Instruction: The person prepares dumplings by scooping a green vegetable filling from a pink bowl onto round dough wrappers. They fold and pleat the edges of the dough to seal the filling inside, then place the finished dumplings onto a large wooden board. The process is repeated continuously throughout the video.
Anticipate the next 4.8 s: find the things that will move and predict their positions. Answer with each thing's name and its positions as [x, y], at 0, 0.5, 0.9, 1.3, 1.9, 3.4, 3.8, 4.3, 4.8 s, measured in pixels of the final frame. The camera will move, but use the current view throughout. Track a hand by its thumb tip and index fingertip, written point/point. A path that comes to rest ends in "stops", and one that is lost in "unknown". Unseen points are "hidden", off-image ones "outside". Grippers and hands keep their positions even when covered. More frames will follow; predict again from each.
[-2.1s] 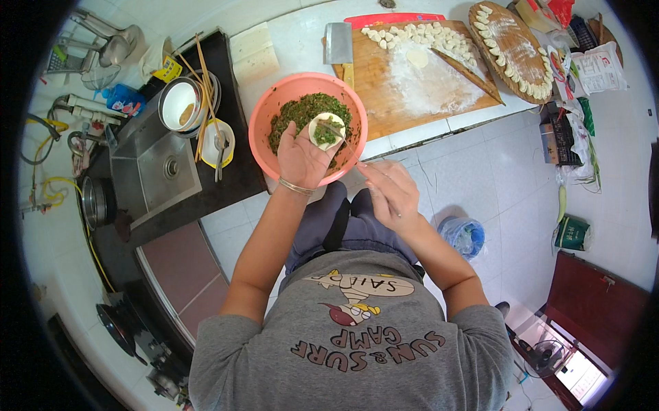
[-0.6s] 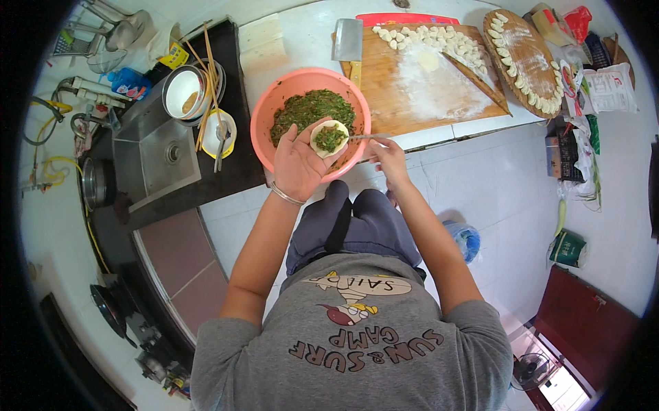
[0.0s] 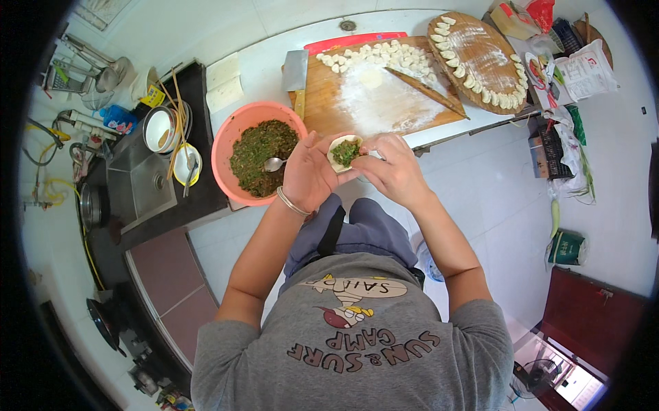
dumpling wrapper with green filling: [345, 153] [419, 164] [442, 158] [457, 145] [445, 143] [444, 122] [441, 120] [439, 127] [435, 129]
left hand: [316, 133]/[354, 134] [405, 137]/[431, 148] [431, 138]/[447, 146] [428, 117]/[459, 134] [423, 114]/[446, 131] [418, 95]/[448, 109] [418, 94]/[445, 110] [417, 97]/[449, 116] [424, 110]/[443, 117]
right hand: [362, 171]/[360, 162] [433, 166]/[437, 162] [455, 156]/[460, 149] [478, 156]/[484, 147] [463, 153]/[467, 147] [459, 132]/[461, 125] [447, 129]/[453, 118] [447, 128]/[451, 121] [442, 128]/[445, 123]

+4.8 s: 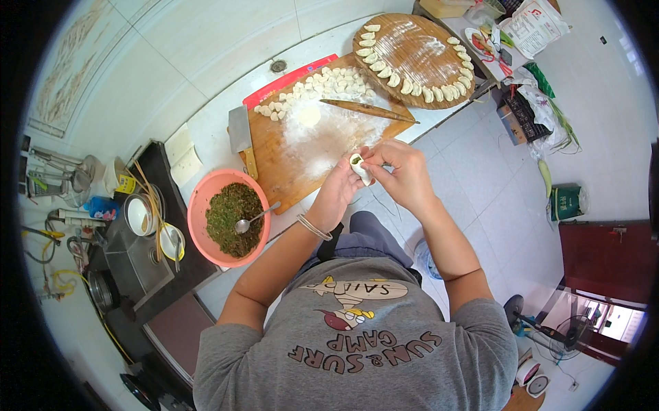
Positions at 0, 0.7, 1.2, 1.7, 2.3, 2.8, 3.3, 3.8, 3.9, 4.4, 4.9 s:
dumpling wrapper with green filling: [360, 169] [367, 176] [367, 180] [366, 176] [352, 151] [351, 154] [361, 159] [362, 162] [363, 163] [367, 169] [370, 173]
left hand: [342, 155]/[369, 150] [341, 152]/[377, 158] [339, 149]/[377, 163] [334, 142]/[372, 154] [315, 136]/[357, 133] [314, 136]/[356, 134] [328, 139]/[368, 141] [332, 138]/[372, 145] [335, 139]/[374, 146] [345, 139]/[380, 151] [350, 142]/[385, 158]
right hand: [366, 165]/[367, 159] [369, 164]/[366, 157] [367, 169]/[361, 162] [369, 163]/[355, 151] [373, 167]/[372, 159] [377, 162]/[376, 154] [376, 164]/[381, 163] [384, 167]/[380, 162] [382, 169]/[378, 161] [386, 167]/[381, 161] [387, 168]/[382, 161]

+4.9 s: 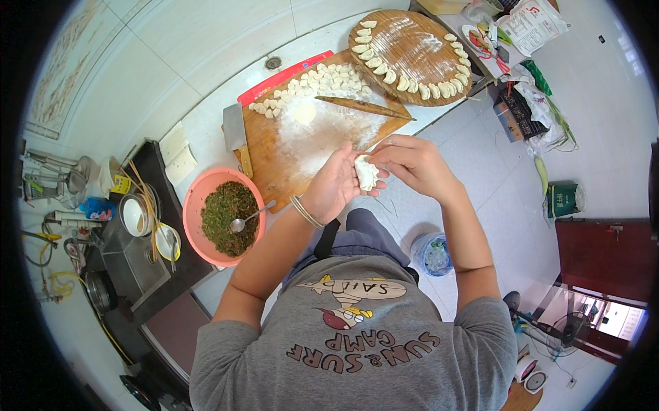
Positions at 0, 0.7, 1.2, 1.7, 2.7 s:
dumpling wrapper with green filling: [366, 173] [369, 179] [356, 175] [386, 125] [441, 32]
left hand: [346, 141]/[381, 157] [352, 143]/[385, 166] [345, 138]/[374, 164] [374, 103]/[396, 119] [408, 49]/[415, 62]
right hand: [384, 167]/[378, 160] [382, 165]/[375, 162] [365, 163]/[361, 156] [384, 131]/[386, 118] [445, 34]/[440, 29]

